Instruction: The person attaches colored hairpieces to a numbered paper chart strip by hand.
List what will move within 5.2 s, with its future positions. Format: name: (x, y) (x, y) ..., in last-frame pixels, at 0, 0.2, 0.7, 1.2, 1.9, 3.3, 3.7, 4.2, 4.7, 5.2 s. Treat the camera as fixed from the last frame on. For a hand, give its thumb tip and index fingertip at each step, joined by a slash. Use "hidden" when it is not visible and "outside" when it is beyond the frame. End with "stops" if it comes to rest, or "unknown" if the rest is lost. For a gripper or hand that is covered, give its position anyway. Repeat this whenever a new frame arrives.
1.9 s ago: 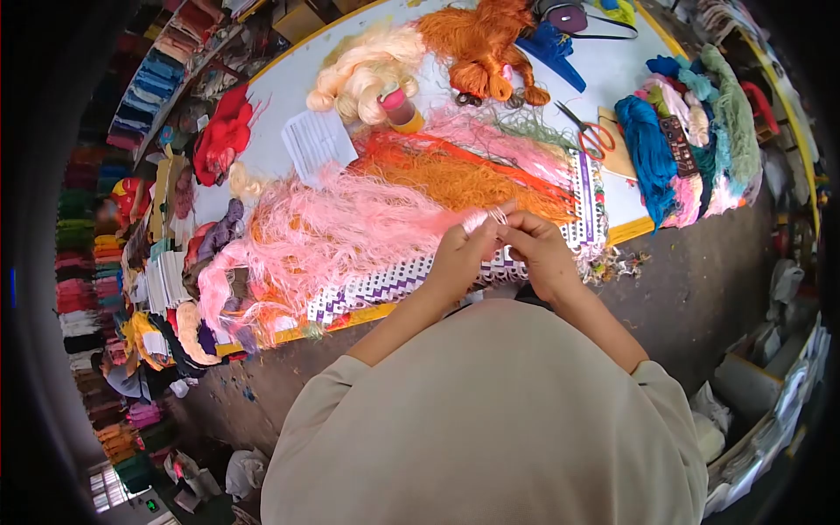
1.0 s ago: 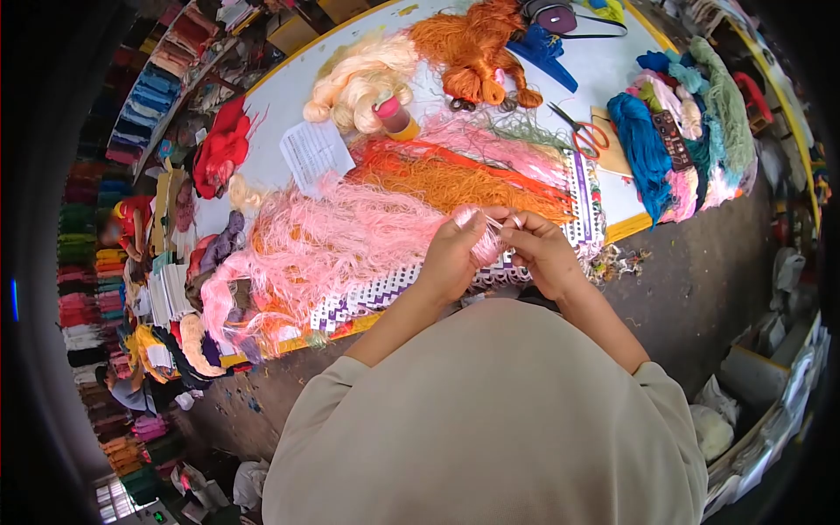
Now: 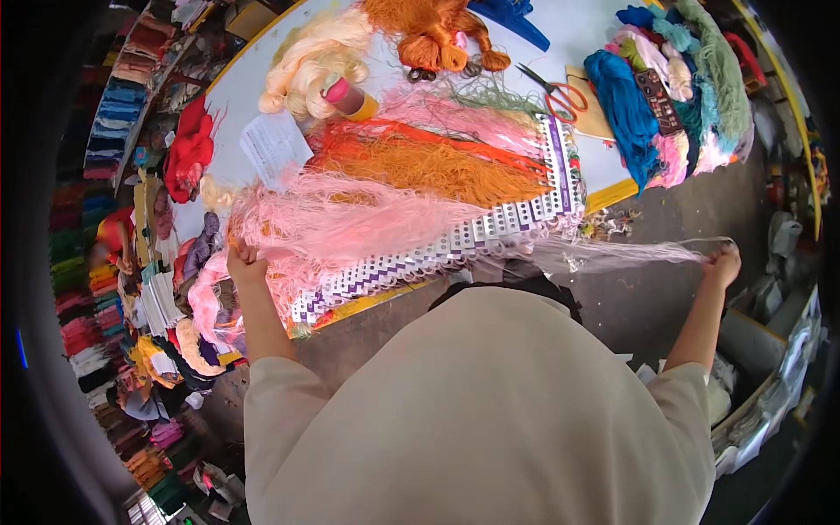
pink thread bundle: (328, 230) (347, 219) (430, 198) (435, 194) (435, 193) (455, 189) (451, 191) (441, 187) (456, 185) (458, 186)
thin pink thread lock: (630, 252) (627, 261) (501, 203) (504, 200) (505, 199) (528, 209) (529, 193) (521, 191) (530, 187) (531, 188)
left hand: (239, 236)/(242, 234) (356, 198)/(363, 193) (509, 203)/(509, 211) (511, 204)/(510, 211) (507, 204)/(506, 207) (534, 207)/(533, 197) (518, 204)/(520, 193) (504, 188)/(503, 193) (518, 196)/(510, 190) (513, 198)/(518, 191)
right hand: (725, 246)/(727, 251) (661, 207)/(661, 201) (518, 203)/(520, 203) (515, 198)/(516, 195) (515, 199)/(518, 200) (514, 208)/(517, 202) (526, 176)/(518, 195) stops

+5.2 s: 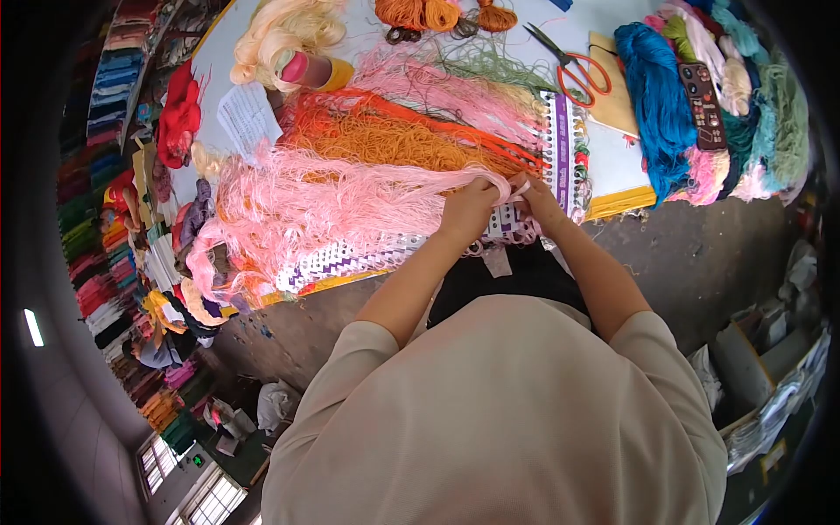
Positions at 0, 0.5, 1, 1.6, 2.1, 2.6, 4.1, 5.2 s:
pink thread bundle: (427, 184) (419, 185) (426, 181) (430, 184) (409, 187) (336, 204) (337, 199) (291, 274)
thin pink thread lock: (517, 190) (506, 193) (518, 187) (508, 199) (481, 200) (435, 206) hidden hidden
left hand: (492, 202)/(500, 193) (484, 198)/(478, 185) (515, 194)/(509, 195) (507, 210)/(515, 198) (456, 203)/(457, 213) (243, 190)/(252, 197) (274, 192)/(273, 203) (314, 279)/(357, 250)
right hand: (517, 173)/(508, 192) (518, 171)/(509, 190) (518, 172)/(510, 189) (504, 197)/(502, 187) (497, 205)/(502, 201) (500, 185)/(504, 199) (512, 177)/(508, 184) (346, 290)/(349, 283)

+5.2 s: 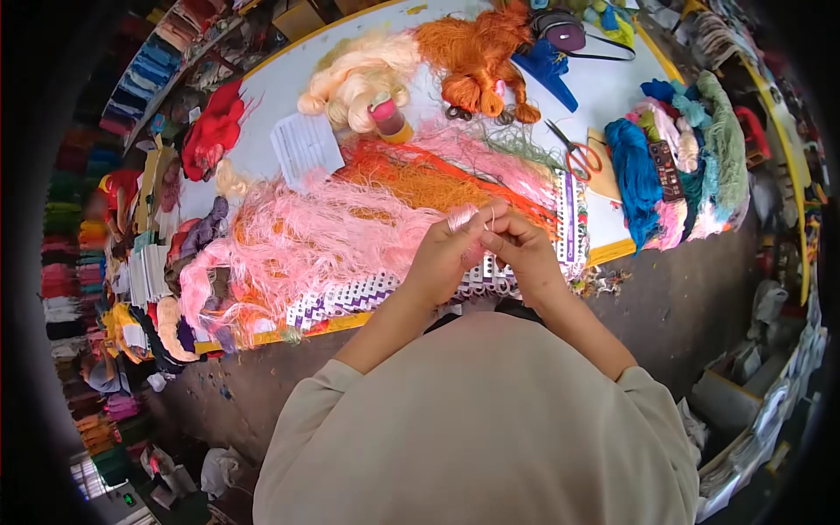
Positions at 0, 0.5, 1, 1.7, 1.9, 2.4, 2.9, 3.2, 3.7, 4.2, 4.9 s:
pink thread bundle: (433, 223) (445, 250) (443, 248) (431, 237) (439, 231) (418, 240) (385, 232) (443, 225) (466, 233) stops
numbered paper chart strip: (504, 273) (504, 273) (504, 273) (504, 273) (504, 273) (504, 273) (504, 273) (567, 229) (565, 230) (564, 234) (562, 239)
thin pink thread lock: hidden hidden (498, 238) (497, 223) (497, 220) (581, 225) (623, 295) (530, 242) stops
left hand: (476, 214)/(497, 210) (448, 223)/(490, 231) (476, 237)/(499, 230) (485, 235)/(496, 231) (475, 228)/(493, 229) (378, 206)/(380, 206) (341, 205)/(351, 202) (508, 235)/(513, 244) (534, 246)/(533, 253) (535, 246)/(533, 252) (517, 239)/(513, 245)
right hand: (485, 237)/(485, 234) (509, 239)/(501, 244) (499, 249)/(496, 248) (508, 228)/(503, 236) (518, 223)/(512, 230) (644, 229)/(635, 230) (676, 289)/(674, 284) (547, 241)/(543, 245) stops

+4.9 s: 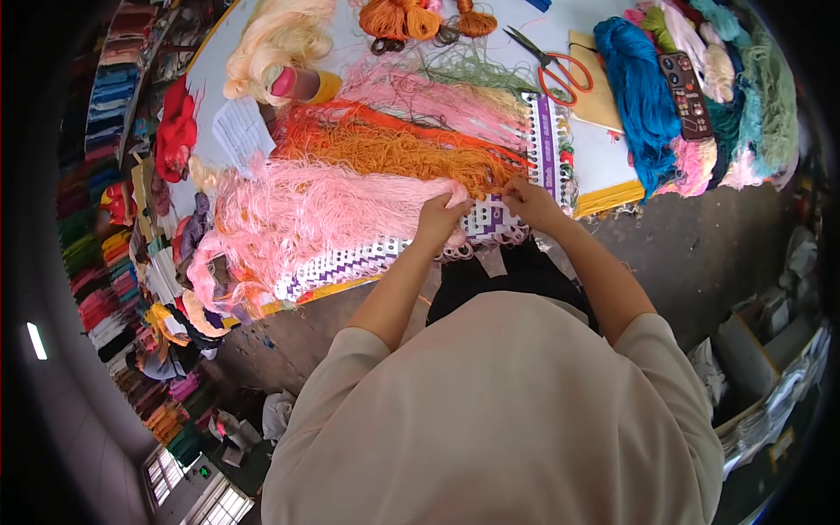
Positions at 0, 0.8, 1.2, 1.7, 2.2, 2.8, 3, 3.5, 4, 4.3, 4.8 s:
pink thread bundle: (400, 199) (369, 215) (302, 220) (324, 254) (321, 265) (309, 278) (302, 278) (346, 223) (306, 218) (412, 194) (422, 193)
thin pink thread lock: (486, 198) (451, 205) hidden hidden hidden hidden hidden hidden hidden hidden hidden
thin pink thread lock: hidden hidden hidden hidden hidden (352, 268) (350, 268) (541, 204) (654, 233) (505, 199) (504, 195)
left hand: (468, 200)/(466, 207) (337, 201)/(345, 203) (327, 207)/(345, 202) (338, 241)/(391, 214) (334, 240)/(374, 234) (317, 272)/(373, 248) (328, 278)/(368, 256) (280, 204)/(287, 202) (328, 209)/(331, 193) (498, 206)/(500, 212) (510, 199)/(511, 205)
right hand: (505, 201)/(508, 198) (503, 216)/(508, 202) (493, 218)/(504, 210) (381, 256)/(381, 242) (375, 262)/(372, 260) (356, 281)/(360, 278) (359, 280)/(363, 277) (638, 206)/(625, 206) (683, 206)/(684, 204) (524, 194)/(526, 191) (517, 195)/(520, 190)

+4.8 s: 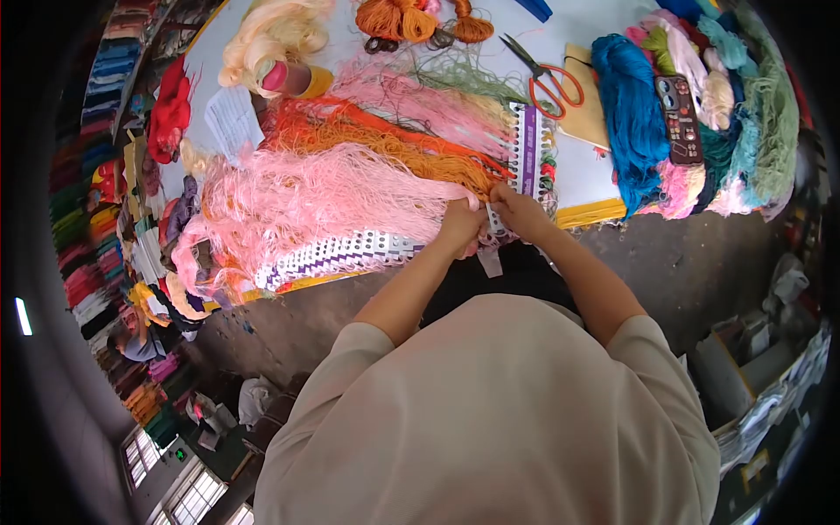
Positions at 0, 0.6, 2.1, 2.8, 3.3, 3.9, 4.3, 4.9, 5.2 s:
pink thread bundle: (400, 197) (389, 198) (333, 182) (351, 204) (353, 198) (350, 203) (351, 198) (346, 194) (344, 191)
left hand: (487, 209)/(488, 215) (458, 197)/(459, 203) (362, 197)/(361, 190) (356, 196)/(363, 203) (360, 195)/(369, 203) (355, 196)/(363, 204) (358, 197)/(367, 203) stops
right hand: (494, 206)/(498, 201) (494, 207)/(499, 204) (497, 194)/(497, 198) stops

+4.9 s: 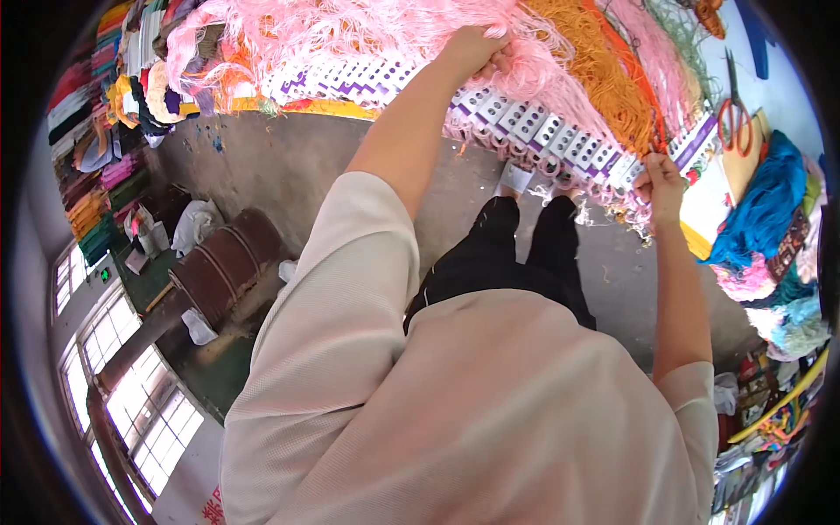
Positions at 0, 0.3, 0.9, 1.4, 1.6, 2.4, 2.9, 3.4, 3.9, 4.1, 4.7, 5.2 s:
pink thread bundle: (492, 29) (492, 24) outside outside outside outside (286, 11) (334, 21) outside outside (586, 86) (594, 85)
numbered paper chart strip: (627, 172) (627, 172) (626, 174) (620, 177) (620, 177) (620, 177) (620, 177) (620, 177) (620, 177) (620, 177) (643, 186) (641, 187)
thin pink thread lock: hidden hidden hidden hidden hidden hidden (478, 22) (675, 138) (684, 321) (688, 310) (648, 168) (651, 163)
left hand: (511, 37)/(507, 53) (514, 38)/(510, 52) (494, 23)/(492, 28) outside outside unknown
right hand: (652, 153)/(644, 162) (653, 154)/(644, 162) (654, 160)/(648, 162) (619, 91)/(614, 80) (500, 19)/outside (656, 48)/(618, 17) (489, 77)/(502, 80) (781, 275)/(753, 257) (729, 428)/(727, 429) (730, 308)/(733, 302) (660, 182)/(658, 178) (657, 181)/(658, 178)

